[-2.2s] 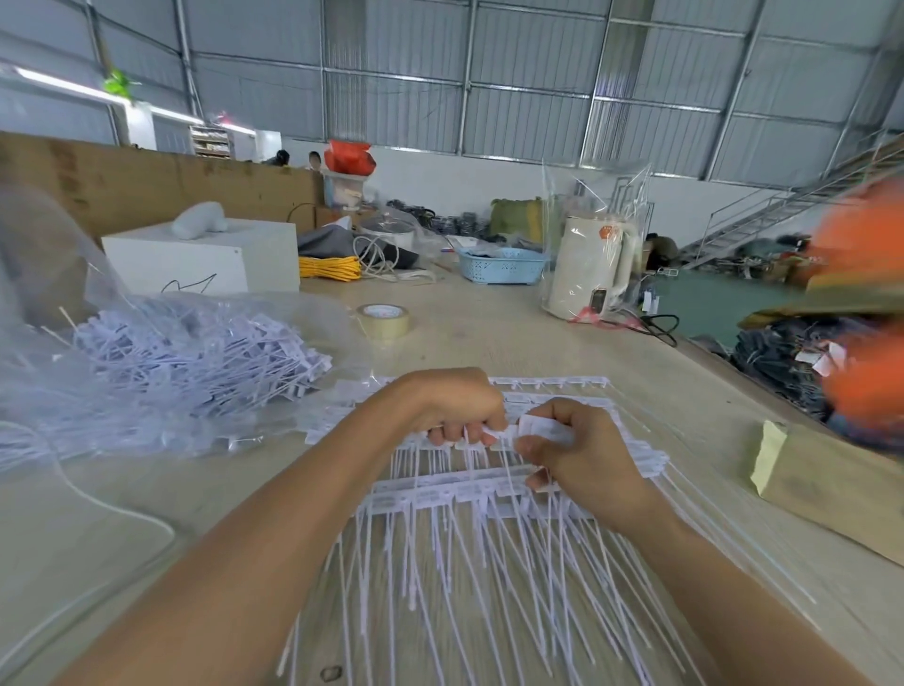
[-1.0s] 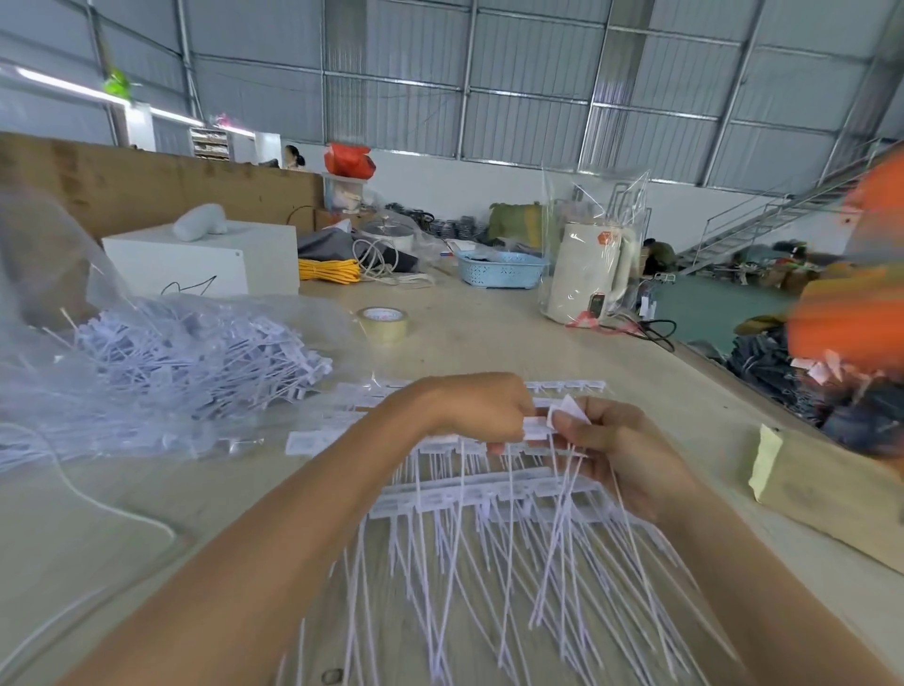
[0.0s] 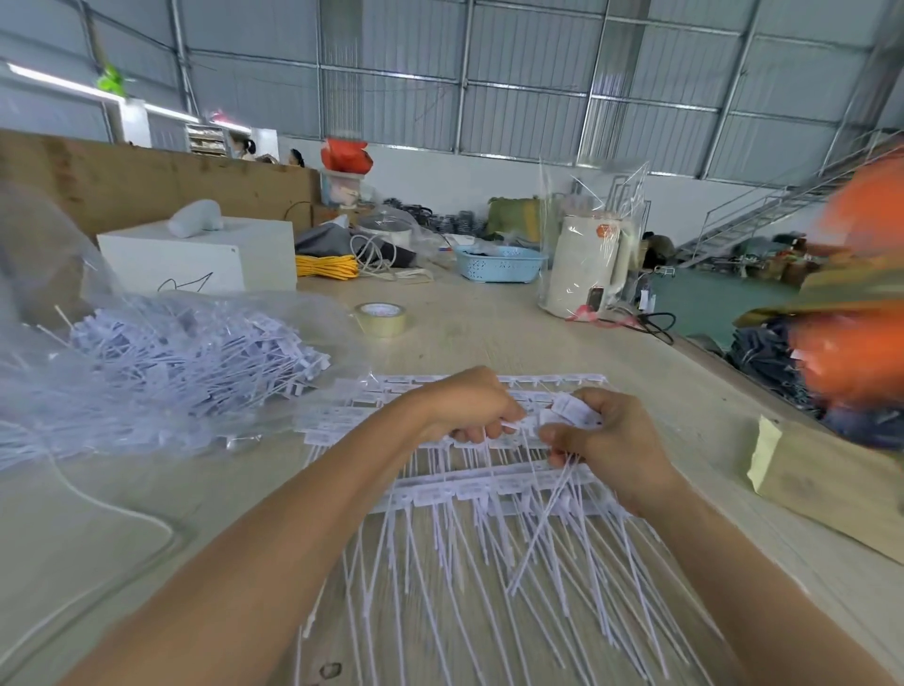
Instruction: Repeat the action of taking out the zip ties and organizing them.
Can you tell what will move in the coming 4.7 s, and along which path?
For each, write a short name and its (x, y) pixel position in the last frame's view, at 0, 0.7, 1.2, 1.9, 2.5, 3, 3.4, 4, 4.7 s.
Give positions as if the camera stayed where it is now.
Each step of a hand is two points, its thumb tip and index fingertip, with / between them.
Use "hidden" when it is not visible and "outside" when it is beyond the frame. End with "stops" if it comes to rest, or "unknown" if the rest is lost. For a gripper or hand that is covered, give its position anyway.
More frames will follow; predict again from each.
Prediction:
strip of white zip ties: (417, 431) (424, 428) (426, 432) (435, 440) (453, 432) (461, 428) (450, 431) (487, 428) hidden
bunch of white zip ties: (571, 438) (621, 454) (605, 433) (567, 443) (563, 452) (570, 452) (595, 435) (555, 387) (157, 373)
left hand: (519, 414)/(500, 420) (499, 409)/(505, 438) (487, 421)/(513, 437) (519, 428)/(495, 450) (508, 418)/(501, 426) (518, 426)/(494, 425) (493, 423)/(471, 441) (568, 396)/(555, 413) (139, 381)/(162, 378)
right hand: (540, 429)/(550, 426) (589, 436)/(605, 440) (574, 408)/(575, 407) (534, 425)/(543, 414) (530, 439)/(561, 440) (531, 433)/(543, 432) (577, 392)/(576, 391) (537, 344)/(544, 350) (192, 312)/(225, 288)

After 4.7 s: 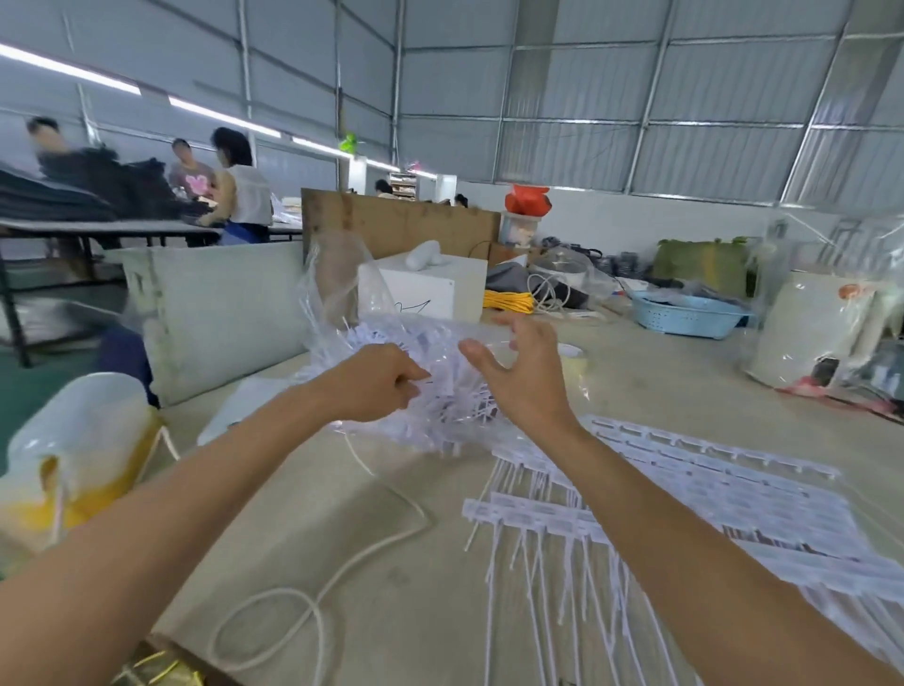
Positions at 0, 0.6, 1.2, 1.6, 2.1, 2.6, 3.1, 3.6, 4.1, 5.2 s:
short strip of white zip ties: hidden hidden hidden (680, 515) (737, 499) (745, 512) (749, 502) (745, 501) stops
left hand: (412, 387)/(421, 386) (450, 370)/(468, 363) (532, 388)/(528, 382) (665, 508)/(683, 496) (742, 511)/(763, 492) (761, 521)/(758, 506) (796, 512)/(741, 530) (778, 539)/(789, 496) (766, 513)/(734, 519) (783, 495)/(748, 500)
right hand: (463, 339)/(483, 321) (551, 379)/(550, 307) (564, 396)/(540, 365) (758, 507)/(735, 487) (801, 521)/(760, 514) (770, 518)/(776, 530) (792, 507)/(792, 513) (789, 513)/(783, 514) (782, 503)/(775, 489) (786, 505)/(799, 511)

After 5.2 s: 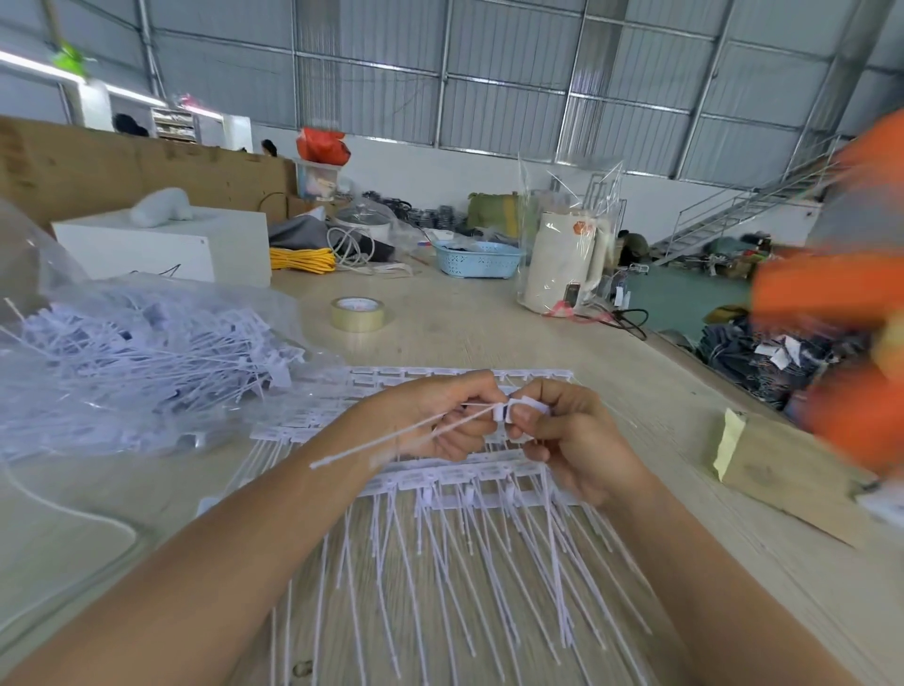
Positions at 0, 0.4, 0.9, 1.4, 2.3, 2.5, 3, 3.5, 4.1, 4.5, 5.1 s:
clear plastic bag of zip ties: (143, 356) (143, 356) (143, 356) (143, 356) (143, 356) (143, 356) (143, 356) (143, 356) (143, 356) (143, 356) (172, 359)
bunch of white zip ties: (537, 424) (529, 449) (538, 436) (531, 445) (526, 434) (521, 433) (524, 431) (532, 421) (506, 368) (227, 394) hidden
left hand: (502, 406)/(476, 418) (477, 390)/(466, 437) (495, 397)/(480, 417) (494, 410)/(488, 412) (494, 404)/(474, 400) (493, 397)/(474, 396) (508, 400)/(485, 427) (526, 369)/(508, 382) (495, 387)/(490, 362) (225, 394)/(242, 392) (124, 337)/(133, 349)
right hand: (510, 413)/(512, 417) (501, 427)/(504, 431) (512, 411)/(518, 413) (505, 424)/(509, 424) (501, 409)/(509, 415) (490, 409)/(497, 412) (517, 404)/(508, 405) (522, 395)/(525, 394) (499, 338)/(504, 335) (278, 314)/(302, 307) (293, 323)/(304, 246)

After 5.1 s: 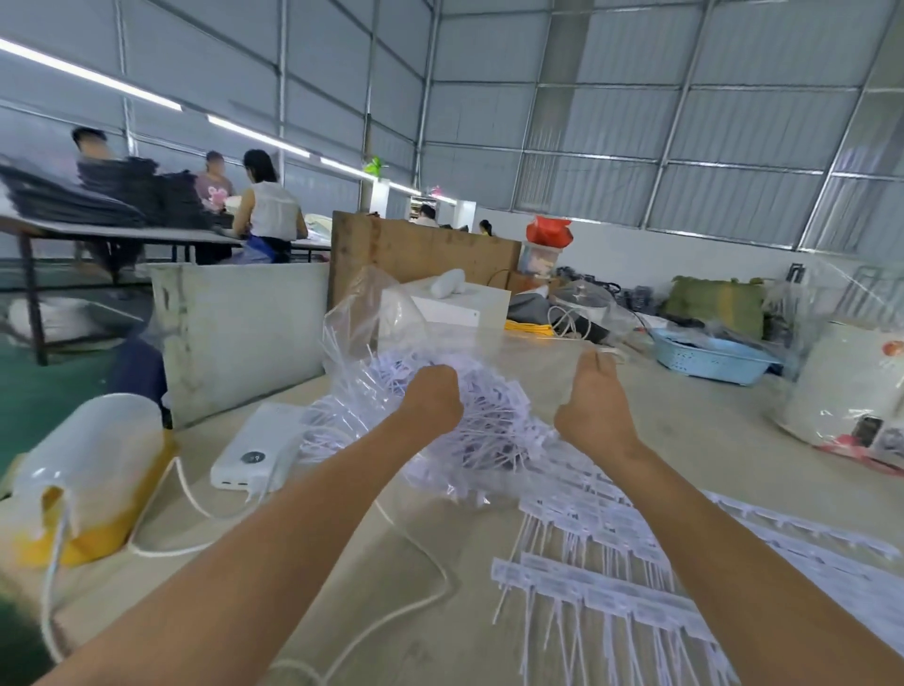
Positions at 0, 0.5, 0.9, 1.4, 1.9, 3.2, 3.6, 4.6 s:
long strip of white zip ties: (685, 617) (685, 617) (685, 617) (685, 617) (685, 617) (726, 599) (718, 556) (681, 580)
left hand: (438, 393)/(441, 403) (421, 407)/(432, 357) (438, 386)/(444, 366) (413, 396)/(411, 395) (415, 398)/(406, 380) (776, 620)/(745, 598) (705, 577)/(698, 556) (641, 515)/(586, 504)
right hand: (572, 411)/(593, 342) (584, 395)/(632, 319) (610, 401)/(612, 315) (577, 420)/(528, 375) (562, 457)/(547, 415) outside outside (891, 651)/(885, 623)

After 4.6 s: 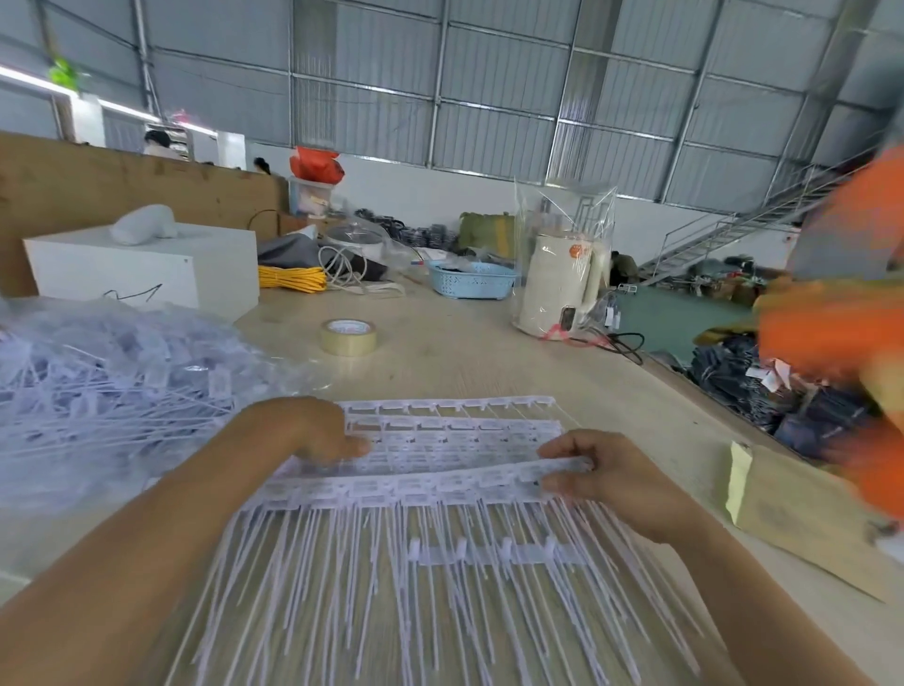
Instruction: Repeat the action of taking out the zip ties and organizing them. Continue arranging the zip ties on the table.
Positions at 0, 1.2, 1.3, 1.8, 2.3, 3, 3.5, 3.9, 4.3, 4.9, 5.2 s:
long strip of white zip ties: (417, 482) (322, 500) (324, 499) (315, 503) (315, 499) (306, 500) (308, 482) (296, 477) (278, 477) (298, 488) (299, 488)
bunch of white zip ties: hidden hidden hidden (610, 451) (532, 478) (514, 458) (507, 472) (493, 452) (552, 441) (498, 466) (508, 461)
left hand: (371, 438)/(326, 444) (503, 453)/(484, 491) (502, 451)/(485, 488) (512, 449)/(504, 471) (485, 486)/(502, 466) (489, 451)/(459, 475) (478, 453)/(459, 481) (460, 433)/(447, 448) (456, 429)/(444, 447) (458, 465)/(446, 470) (463, 457)/(458, 454)
right hand: (541, 481)/(539, 461) (510, 463)/(517, 481) (512, 460)/(514, 474) (590, 424)/(585, 432) (502, 446)/(500, 461) (483, 424)/(493, 443) (482, 451)/(487, 473) (484, 425)/(479, 437) (536, 411)/(531, 423) (468, 435)/(463, 441) (484, 425)/(480, 434)

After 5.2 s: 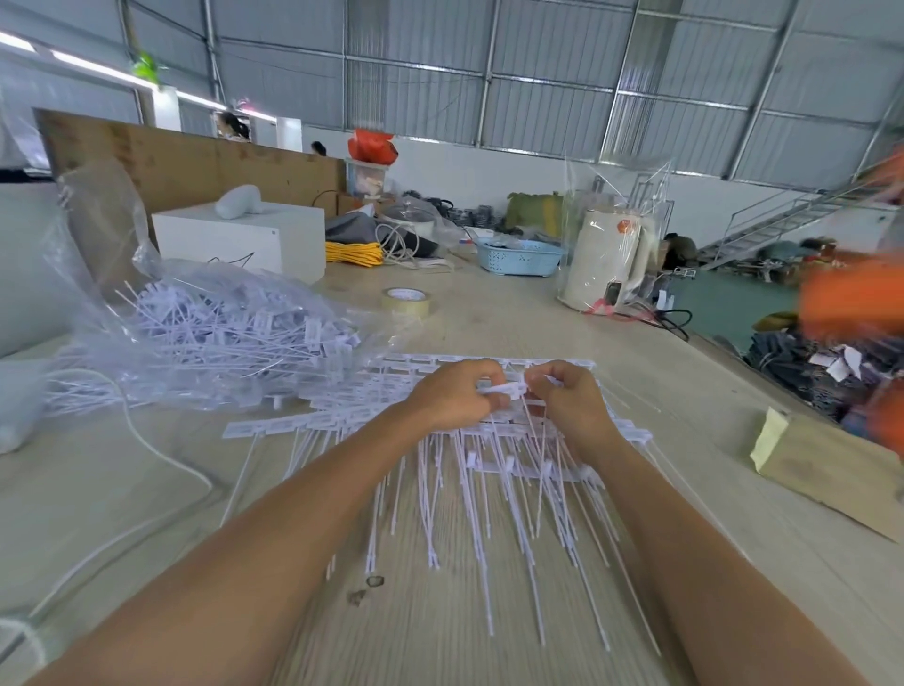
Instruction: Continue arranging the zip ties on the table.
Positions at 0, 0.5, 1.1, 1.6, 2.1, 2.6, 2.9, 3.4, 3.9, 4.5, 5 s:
long strip of white zip ties: (374, 413) (375, 408) (373, 406) (365, 404) (370, 406) (367, 405) (373, 401) (365, 415) (400, 351) (404, 410) (400, 406)
bunch of white zip ties: (548, 402) (533, 412) (531, 405) (635, 380) (513, 415) (508, 406) (515, 408) (508, 392) (543, 412) (524, 412) (528, 406)
left hand: (509, 396)/(505, 393) (512, 411)/(498, 400) (503, 380)/(484, 407) (490, 372)/(477, 401) (467, 408)/(474, 422) (475, 388)/(476, 397) (477, 389)/(466, 409) (469, 379)/(469, 398) (478, 351)/(486, 351) (480, 400)/(493, 394) (483, 389)/(484, 394)
right hand: (528, 372)/(524, 378) (509, 391)/(507, 396) (515, 389)/(516, 392) (628, 346)/(630, 349) (487, 396)/(492, 404) (490, 383)/(492, 378) (500, 391)/(496, 394) (497, 378)/(495, 373) (531, 387)/(532, 396) (501, 390)/(506, 403) (496, 393)/(506, 384)

